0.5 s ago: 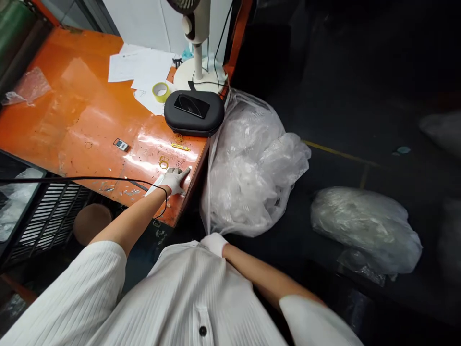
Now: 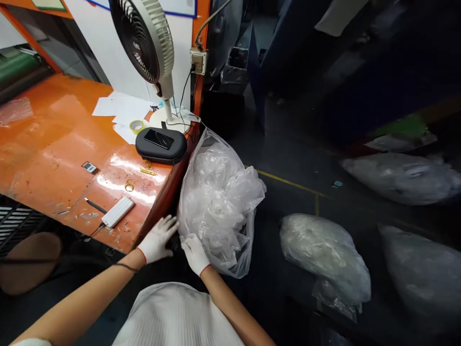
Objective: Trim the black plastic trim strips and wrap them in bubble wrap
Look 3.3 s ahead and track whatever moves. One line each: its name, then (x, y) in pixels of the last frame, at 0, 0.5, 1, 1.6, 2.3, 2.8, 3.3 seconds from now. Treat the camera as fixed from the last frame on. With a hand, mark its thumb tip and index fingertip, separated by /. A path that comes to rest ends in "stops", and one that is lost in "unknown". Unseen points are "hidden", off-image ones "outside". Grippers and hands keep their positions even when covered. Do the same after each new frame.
large clear plastic bag of bubble wrap: (218, 204) (207, 199) (206, 204) (213, 179) (215, 187) (218, 190) (219, 193)
left hand: (168, 247)/(177, 220) (193, 225)/(193, 234) (199, 223)/(199, 230) (192, 145)/(198, 135) (207, 141)/(206, 144) (196, 143)/(194, 131) unknown
right hand: (182, 241)/(180, 248) (205, 229)/(204, 232) (209, 143)/(211, 141) (204, 134)/(203, 138) (214, 137)/(212, 142) unknown

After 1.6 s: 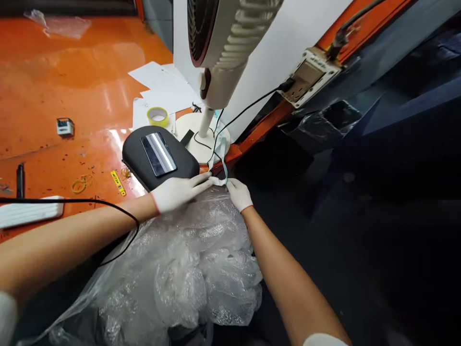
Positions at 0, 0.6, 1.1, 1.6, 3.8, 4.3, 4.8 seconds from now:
large clear plastic bag of bubble wrap: (180, 269) (179, 276) (185, 267) (189, 261) (194, 245) (185, 234) (189, 253)
left hand: (191, 193)/(212, 183) (221, 194)/(218, 195) (203, 189)/(214, 170) unknown
right hand: (226, 181)/(222, 184) (235, 197)/(229, 198) unknown

